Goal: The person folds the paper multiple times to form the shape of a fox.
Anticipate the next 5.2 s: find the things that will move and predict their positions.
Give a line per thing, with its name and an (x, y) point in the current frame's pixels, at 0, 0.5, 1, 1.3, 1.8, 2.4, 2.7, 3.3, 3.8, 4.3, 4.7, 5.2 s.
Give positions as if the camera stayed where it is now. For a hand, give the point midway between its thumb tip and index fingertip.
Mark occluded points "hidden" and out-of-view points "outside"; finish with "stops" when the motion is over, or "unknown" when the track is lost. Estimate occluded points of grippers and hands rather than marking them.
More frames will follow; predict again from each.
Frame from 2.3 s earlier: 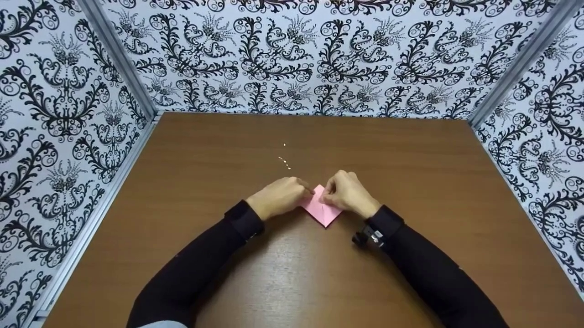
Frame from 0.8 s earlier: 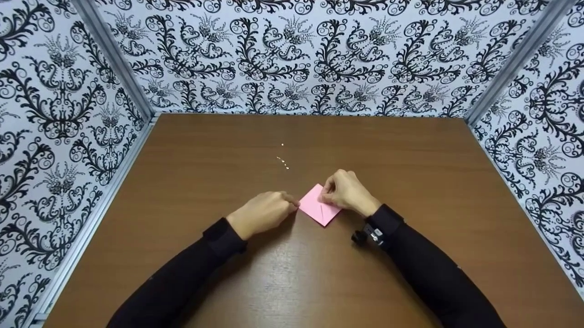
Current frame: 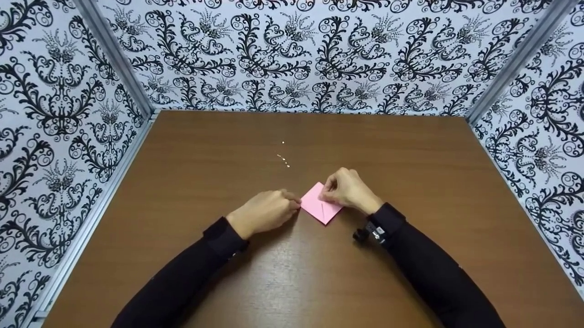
pink folded origami paper: (322, 203) (322, 204) (321, 204) (321, 204) (323, 202) (322, 202) (323, 203) (325, 181) (327, 164) (324, 159) (323, 162) (318, 170)
left hand: (299, 213) (307, 216) (321, 229) (322, 229) (322, 228) (322, 228) (321, 228) (315, 210) (306, 197) (299, 191) (297, 187) (294, 182)
right hand: (324, 200) (323, 200) (323, 200) (324, 199) (319, 186) (318, 186) (319, 184) (329, 161) (333, 146) (332, 149) (331, 155) (326, 174)

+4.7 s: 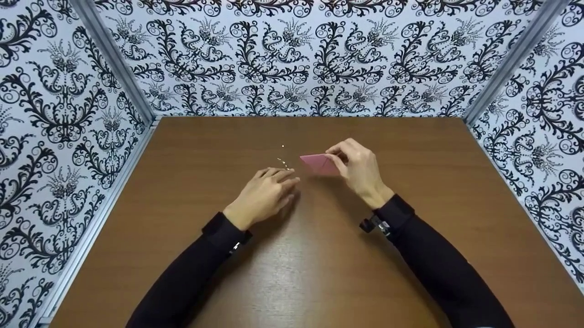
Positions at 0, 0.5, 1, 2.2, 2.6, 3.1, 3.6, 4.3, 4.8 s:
pink folded origami paper: (322, 164) (318, 173) (317, 186) stops
left hand: (298, 189) (294, 184) (294, 185) (312, 209) stops
right hand: (330, 157) (326, 176) (324, 203) (329, 187) (327, 192) (322, 206) (328, 201) (342, 186) (337, 184)

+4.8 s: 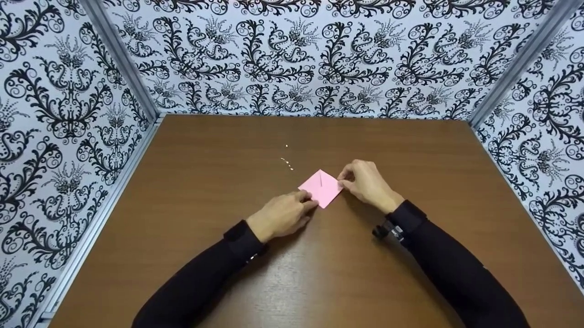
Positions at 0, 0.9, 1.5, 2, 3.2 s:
left hand: (315, 213) (321, 218) (316, 212) (298, 199) (288, 183)
right hand: (341, 185) (328, 203) (327, 202) (328, 202) (340, 191)

